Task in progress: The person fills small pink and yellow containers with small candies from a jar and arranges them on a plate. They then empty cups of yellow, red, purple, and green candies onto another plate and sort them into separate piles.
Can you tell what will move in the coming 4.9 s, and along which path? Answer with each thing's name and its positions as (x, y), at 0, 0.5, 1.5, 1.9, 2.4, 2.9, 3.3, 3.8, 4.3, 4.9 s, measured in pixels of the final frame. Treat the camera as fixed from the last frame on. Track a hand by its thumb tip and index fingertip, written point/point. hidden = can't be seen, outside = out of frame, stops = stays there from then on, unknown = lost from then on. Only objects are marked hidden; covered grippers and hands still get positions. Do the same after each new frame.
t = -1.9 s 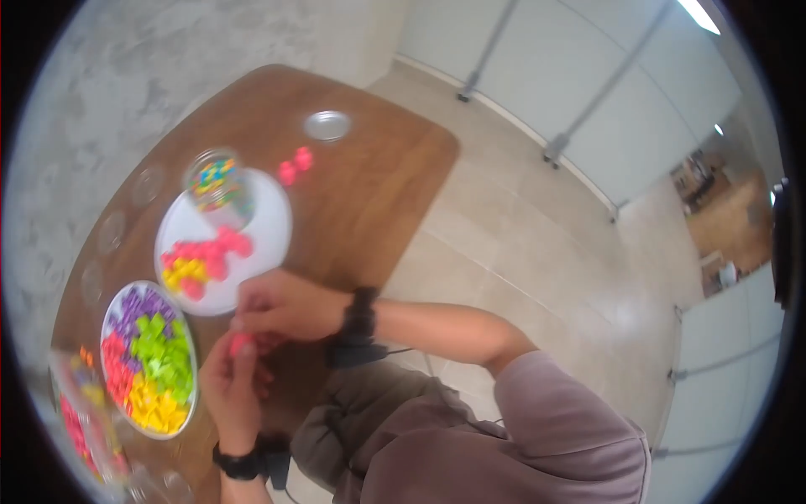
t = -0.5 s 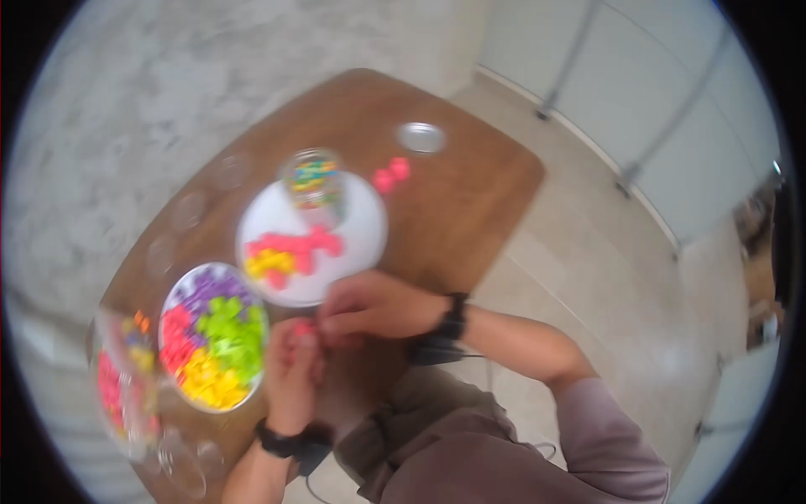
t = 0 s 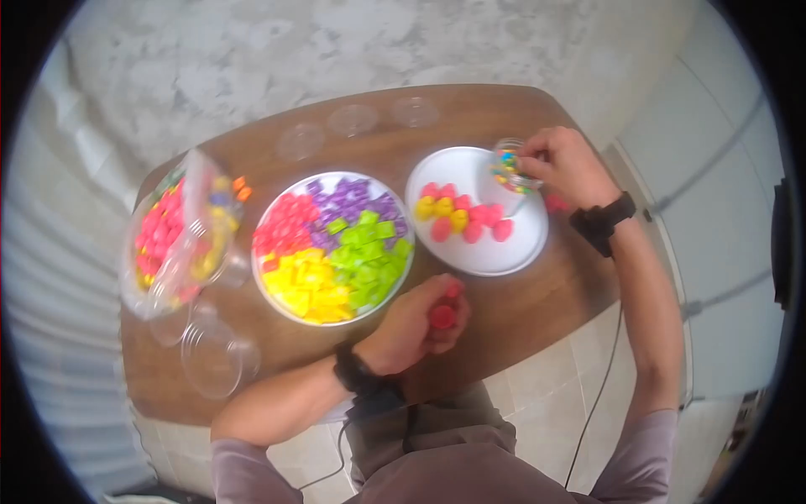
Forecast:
pink bottle-shaped container body: (442, 316) (432, 317) (428, 312) (430, 319) (483, 317) (491, 321) (492, 319) (487, 328) (487, 331) (556, 269)
pink bottle-shaped container top: (452, 292) (443, 290) (444, 290) (444, 290) (458, 303) (475, 315) (478, 320) (482, 325) (483, 329) (567, 262)
left hand: (439, 274)/(455, 290) (439, 274)/(452, 293) (438, 271)/(454, 292) (441, 277)/(458, 292) (469, 301)/(483, 295) (479, 325)/(482, 309) (478, 329)/(486, 308) (479, 340)/(485, 324) (479, 346)/(486, 329) (481, 342)/(481, 330)
right hand: (525, 162)/(526, 158) (516, 161)/(514, 155) (455, 319)/(441, 309) (450, 334)/(446, 306) (494, 325)/(496, 299) (485, 338)/(492, 309) (484, 337)/(493, 310) (479, 343)/(490, 318) (480, 345)/(492, 315) (557, 270)/(561, 261)

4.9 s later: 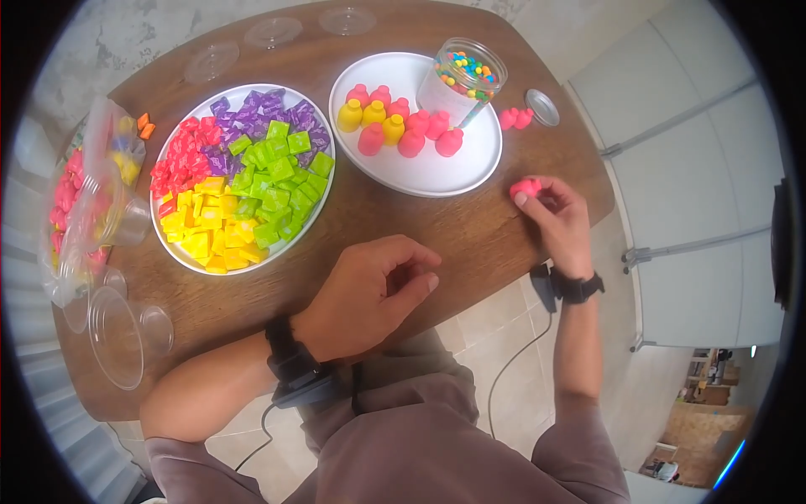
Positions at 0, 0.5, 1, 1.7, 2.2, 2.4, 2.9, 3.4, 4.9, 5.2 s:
pink bottle-shaped container body: (520, 192) (520, 138) stops
pink bottle-shaped container top: (533, 185) (526, 132) stops
pink bottle-shaped container body: (411, 145) (411, 145) (411, 145) (411, 145) (411, 145) (411, 145) (411, 145) (411, 145) (425, 221) (426, 252)
pink bottle-shaped container top: (416, 134) (416, 134) (416, 134) (416, 134) (416, 134) (416, 134) (416, 134) (416, 134) (443, 209) (440, 244)
left hand: (431, 282)/(429, 266) (429, 284)/(434, 270) (430, 285)/(434, 272) (456, 347)/(452, 301) (461, 336)/(460, 305) (456, 333)/(457, 301) (446, 330)/(443, 299) (450, 328)/(443, 295) (433, 260)/(422, 220) (435, 271)/(421, 232)
right hand: (518, 195)/(522, 185) (524, 178)/(528, 161) (510, 187)/(513, 175) (500, 196)/(502, 172) (510, 139)/(513, 111) (522, 132)/(509, 109) (505, 156)/(491, 136) (477, 182)/(485, 155) (423, 225)/(417, 207) (423, 241)/(423, 245)

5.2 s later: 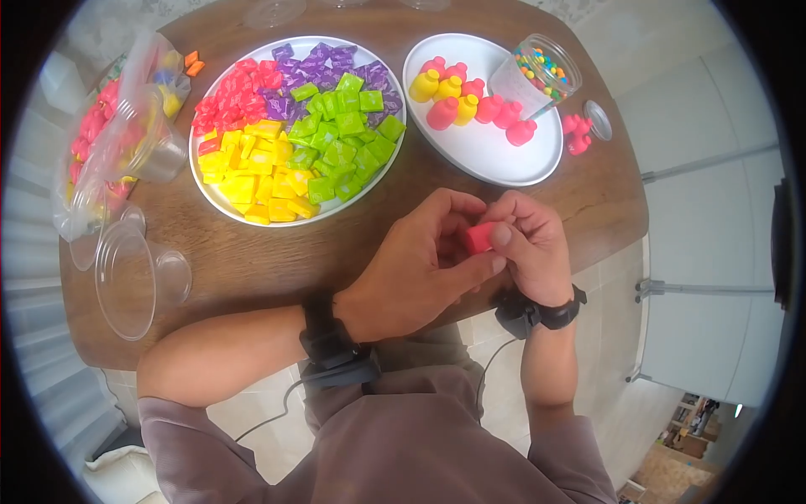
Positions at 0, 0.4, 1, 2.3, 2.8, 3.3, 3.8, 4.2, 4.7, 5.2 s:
pink bottle-shaped container body: (481, 238) (478, 236) (470, 201) (484, 219) (478, 212) (477, 210) (511, 221) (506, 276) (492, 265) hidden
pink bottle-shaped container top: (499, 232) (497, 229) (499, 224) (446, 258) (444, 255) (443, 255) (443, 256) (464, 251) (467, 238) (473, 255)
small yellow candy: hidden hidden hidden hidden (565, 74) (552, 151) (530, 227) (510, 279) (488, 263) hidden
left hand: (497, 258)/(485, 216) (496, 252)/(481, 232) (455, 179)/(482, 213) (481, 197)/(479, 242) (470, 183)/(477, 235) (464, 180)/(480, 235) (469, 189)/(491, 243) (465, 244)/(486, 232) (487, 246)/(499, 238) (489, 269)/(501, 238)
right hand: (488, 225)/(485, 229) (495, 220)/(487, 224) (498, 227)/(488, 212) (544, 61)/(544, 56) (569, 83)/(564, 78) (498, 216)/(493, 197) (489, 244)/(497, 200) (486, 294)/(499, 261) (475, 278)/(481, 254) (473, 270)/(478, 253)

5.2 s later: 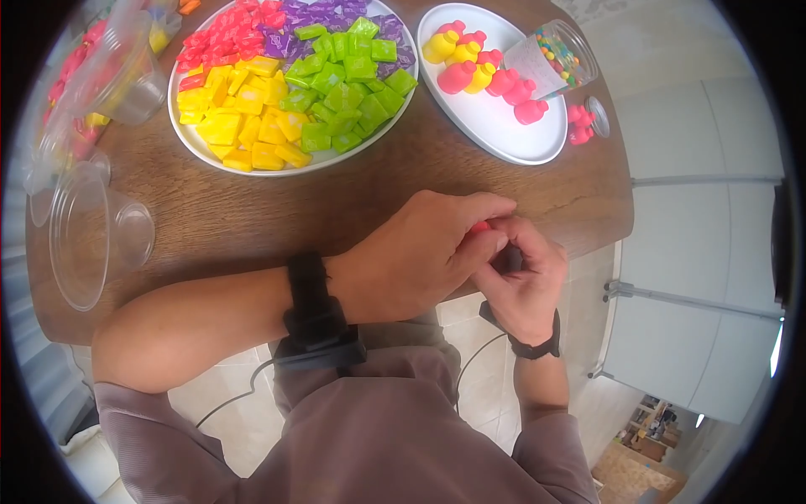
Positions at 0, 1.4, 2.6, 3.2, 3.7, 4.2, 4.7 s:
pink bottle-shaped container top: (480, 228) (486, 231) (503, 211) (517, 225) (511, 218) stops
left hand: (498, 244)/(510, 213) (497, 247)/(515, 207) (516, 224)/(519, 220) (516, 246)/(531, 226) (511, 241)/(519, 217) (512, 240)/(522, 222) (509, 233)/(518, 216)
right hand: (472, 245)/(481, 228) (471, 241)/(482, 226) (495, 252)/(486, 231) (520, 254)/(497, 235) (513, 252)/(491, 237) stops

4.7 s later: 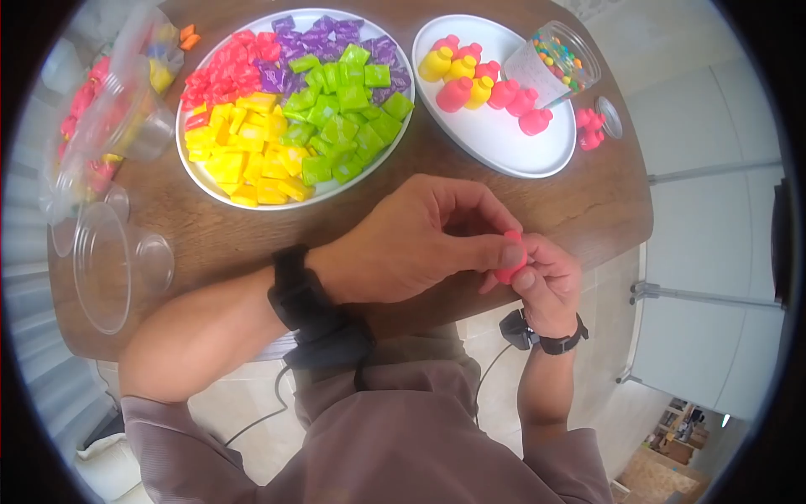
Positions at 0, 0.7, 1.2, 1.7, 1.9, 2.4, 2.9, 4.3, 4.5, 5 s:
pink bottle-shaped container body: (509, 266) (514, 248) (648, 92) (619, 163) (612, 180) (609, 193) (608, 183) (592, 169) (593, 172) (595, 147)
pink bottle-shaped container top: (513, 241) (517, 236) (645, 73) (618, 151) (610, 170) (611, 184) (614, 174) (588, 160) (590, 162) (604, 143)
left hand: (509, 255)/(521, 235) (511, 251)/(527, 229) (504, 267)/(520, 229) (498, 277)/(518, 248) (499, 276)/(517, 249) (500, 281)/(516, 257) (496, 287)/(511, 267) (493, 294)/(504, 278) stops
right hand: (513, 273)/(495, 256) (494, 266)/(498, 224) (648, 99)/(636, 64) (615, 167)/(618, 156) (608, 185)/(613, 180) (604, 202)/(609, 211) (603, 192)/(606, 199) (591, 179)/(598, 161) (595, 185)/(600, 178) (601, 150)/(607, 144)

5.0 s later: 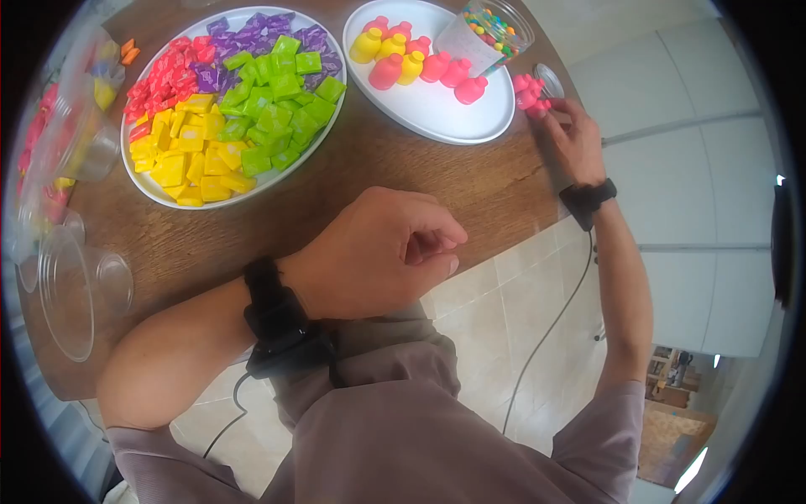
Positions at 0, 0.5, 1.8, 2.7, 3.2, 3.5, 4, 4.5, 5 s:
pink bottle-shaped container: (385, 72) (385, 72) (385, 72) (385, 72) (385, 72) (385, 72) (389, 78) (430, 118) (408, 189)
left hand: (447, 264)/(456, 249) (445, 264)/(455, 248) (325, 246)/(330, 230) (324, 243)/(321, 235) (391, 219)/(388, 212) (402, 222)/(404, 212) (401, 235)/(401, 221) (407, 213)/(389, 153) (415, 217)/(389, 194)
right hand: (542, 112)/(549, 106) (545, 115)/(545, 105) (486, 171)/(488, 165) (404, 215)/(392, 210) (436, 27)/(429, 24) (417, 76)/(415, 39) (408, 85)/(398, 54) (429, 117)/(443, 82) (398, 183)/(398, 157)

